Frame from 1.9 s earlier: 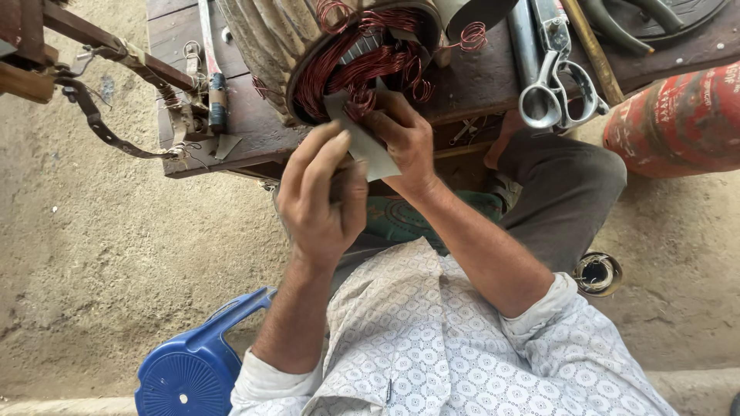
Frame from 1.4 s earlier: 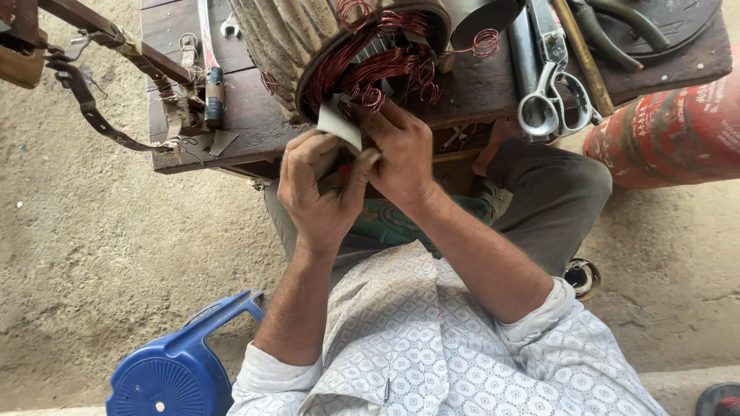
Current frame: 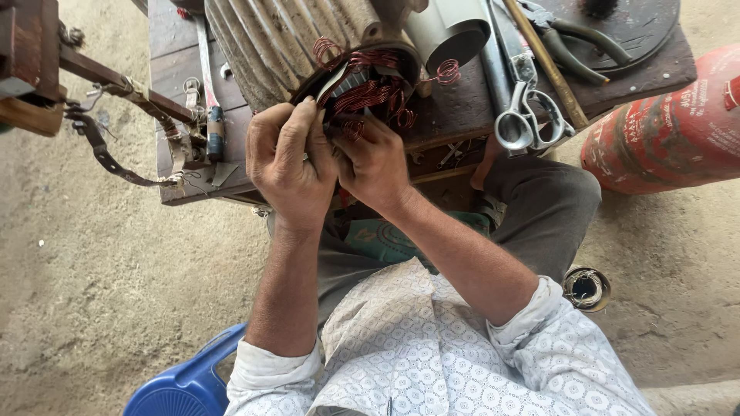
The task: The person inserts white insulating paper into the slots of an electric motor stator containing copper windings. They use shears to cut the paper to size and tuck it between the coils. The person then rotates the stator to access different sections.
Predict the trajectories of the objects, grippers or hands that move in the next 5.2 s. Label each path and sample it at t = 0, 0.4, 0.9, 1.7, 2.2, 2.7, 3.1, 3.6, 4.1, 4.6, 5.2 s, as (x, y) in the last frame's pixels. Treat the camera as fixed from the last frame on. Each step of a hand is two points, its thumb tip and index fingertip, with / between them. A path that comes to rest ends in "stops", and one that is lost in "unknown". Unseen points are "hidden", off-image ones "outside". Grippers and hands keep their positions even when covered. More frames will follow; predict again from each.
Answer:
white insulating paper piece: (331, 83) (364, 104) (383, 165) (359, 134) (363, 123) (373, 116) (369, 108) (362, 114) (367, 112) stops
left hand: (317, 110)/(311, 103) (350, 124)/(349, 126) (373, 194)/(367, 199) (350, 154)/(344, 160) (351, 148)/(342, 145) (350, 144)/(349, 136) (345, 139)/(349, 129) (345, 136)/(343, 127) (354, 133)/(348, 121) (351, 127)/(349, 118) (346, 124)/(326, 105)
right hand: (332, 140)/(329, 131) (363, 154)/(356, 149) (383, 203)/(379, 193) (363, 176)/(362, 164) (366, 185)/(367, 177) (402, 101)/(403, 83) (421, 133)/(422, 117) (374, 134)/(379, 120) (374, 124)/(380, 119) (377, 116)/(385, 114) (388, 100)/(382, 87)

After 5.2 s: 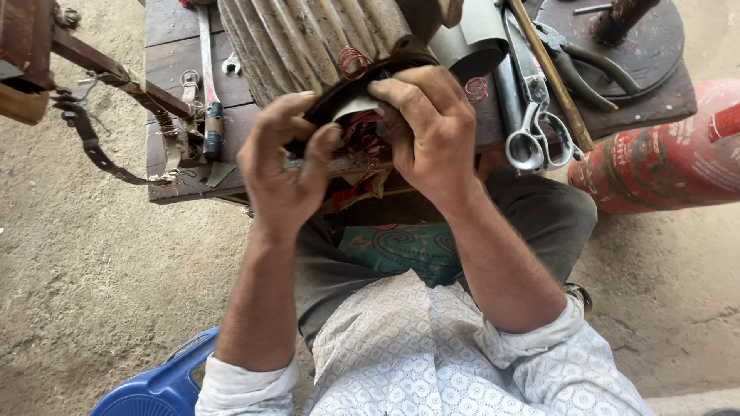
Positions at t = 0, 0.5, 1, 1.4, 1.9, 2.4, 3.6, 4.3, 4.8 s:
white insulating paper piece: (357, 105) (357, 104) (363, 102) (368, 97) (348, 121) (348, 121) (348, 121) (354, 117) (349, 123)
left hand: (337, 120)/(317, 99) (338, 125)/(330, 122) (340, 124)/(342, 115) (343, 123)/(344, 108) (299, 138)/(299, 103) (319, 137)/(294, 105) (329, 133)/(317, 109) (338, 130)/(338, 120) (324, 135)/(325, 139)
right hand: (381, 99)/(376, 84) (377, 95)/(378, 86) (378, 105)/(380, 95) (394, 103)/(392, 85) (416, 140)/(416, 138) (361, 190)/(371, 175) (411, 133)/(415, 123) (367, 122)/(370, 110) (367, 124)/(371, 108)

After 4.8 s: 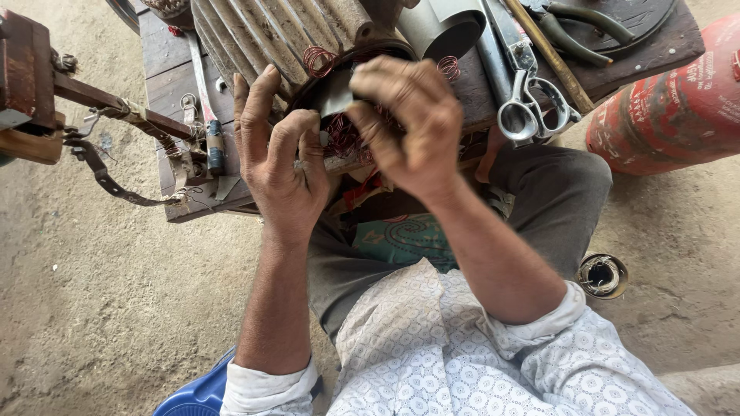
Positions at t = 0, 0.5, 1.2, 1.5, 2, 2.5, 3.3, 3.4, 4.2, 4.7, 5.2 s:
white insulating paper piece: (335, 97) (335, 98) (339, 87) (339, 92) (328, 83) (320, 86) (324, 89) (323, 92) (330, 100) (331, 92) (331, 92)
coiled copper wire lead: (318, 61) (318, 61) (373, 57) (384, 70) hidden hidden hidden hidden (377, 86) (350, 112) (315, 122)
left hand: (314, 115)/(316, 119) (314, 120)/(316, 124) (313, 118)/(329, 100) (319, 111)/(324, 106) (324, 99)/(309, 104) (311, 98)/(303, 117) (314, 123)/(302, 118) (309, 116)/(302, 118) (312, 123)/(317, 120) (316, 128)/(314, 123) (314, 125)/(298, 114)
right hand: (353, 95)/(353, 77) (335, 57)/(341, 48) (373, 82)/(372, 68) (382, 71)/(386, 70) (381, 73)/(386, 70) (379, 75)/(385, 77) (357, 133)/(352, 137) (360, 122)/(358, 123) (368, 101)/(373, 98) (328, 146)/(325, 135) (311, 176)/(303, 144)

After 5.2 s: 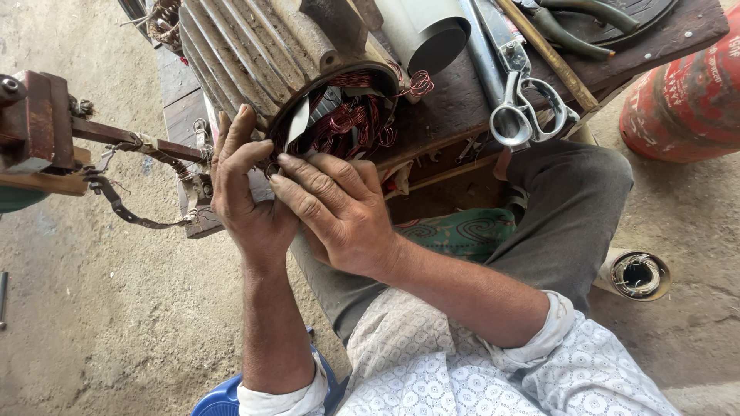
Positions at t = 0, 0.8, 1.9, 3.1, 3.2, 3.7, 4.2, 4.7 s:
coiled copper wire lead: (271, 165) (278, 178) (284, 178) (257, 180) (263, 182) (269, 191) stops
left hand: (293, 154)/(274, 147) (290, 162)/(280, 157) (296, 169)/(278, 160) (265, 179)/(240, 176) (269, 185)/(235, 175) (283, 182)/(253, 171) (282, 184)/(263, 180) (284, 183)/(262, 178)
right hand: (289, 206)/(276, 178) (308, 223)/(287, 203) (328, 206)/(327, 198) (320, 224)/(317, 219) (337, 204)/(339, 200) (384, 141)/(393, 140) (381, 154)/(385, 150) (373, 174)/(381, 165)

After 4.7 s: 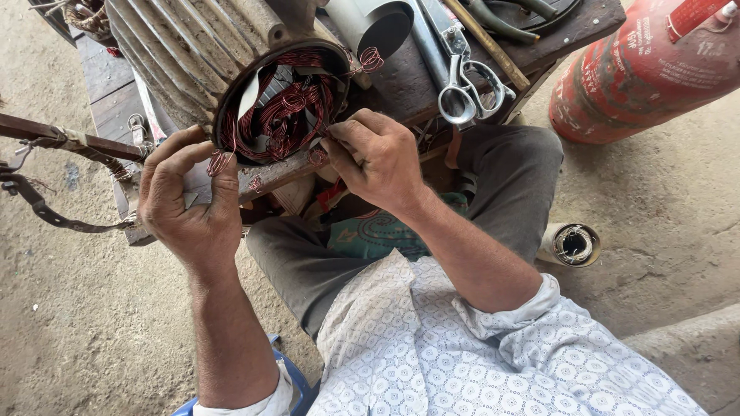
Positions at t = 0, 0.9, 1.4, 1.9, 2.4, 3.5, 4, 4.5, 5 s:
coiled copper wire lead: (219, 162) (223, 157) (225, 154) (222, 155) (219, 160) (229, 154) (234, 151) (235, 150) (240, 138)
left hand: (235, 155)/(211, 150) (233, 153)/(214, 147) (232, 152)/(214, 146) (231, 153)/(213, 147) (231, 154)/(212, 150) (237, 155)/(221, 153) (240, 153)/(224, 150) (243, 149)/(224, 143) (257, 138)/(229, 127)
right hand: (327, 143)/(333, 134) (326, 92)/(340, 69) (297, 95)/(299, 86) (305, 92)/(306, 82) (285, 155)/(285, 133) (321, 142)/(337, 106) (359, 110)/(356, 102) (352, 119)/(359, 95) (322, 108)/(332, 80)

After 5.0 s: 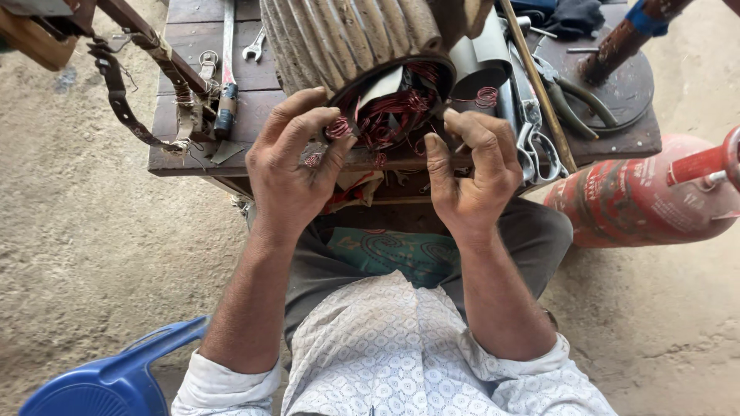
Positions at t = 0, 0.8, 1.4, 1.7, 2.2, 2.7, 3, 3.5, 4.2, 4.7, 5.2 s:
white insulating paper piece: (383, 87) (383, 87) (386, 94) (390, 95) (400, 100) (405, 96) (412, 91) (407, 94) (400, 92) (414, 84) (419, 84)
coiled copper wire lead: (338, 128) (341, 122) (356, 111) (366, 131) (347, 139) (332, 134) (392, 96) (434, 84) (454, 71) (413, 120) (413, 115)
left hand: (351, 134)/(334, 115) (353, 121)/(331, 88) (367, 105)/(358, 94) (373, 126)/(369, 119) (355, 138)/(352, 132) (333, 137)/(329, 130) (388, 104)/(386, 98) (372, 140)/(378, 122) (383, 130)/(368, 112) (398, 90)/(389, 86) (395, 97)/(398, 90)
right hand: (425, 134)/(447, 116) (390, 95)/(393, 77) (398, 106)/(399, 93) (400, 108)/(401, 92) (408, 110)/(408, 98) (416, 112)/(413, 94) (413, 108)/(414, 87) (416, 73)/(416, 65) (431, 70)/(437, 64) (407, 110)/(417, 93) (428, 93)/(434, 68)

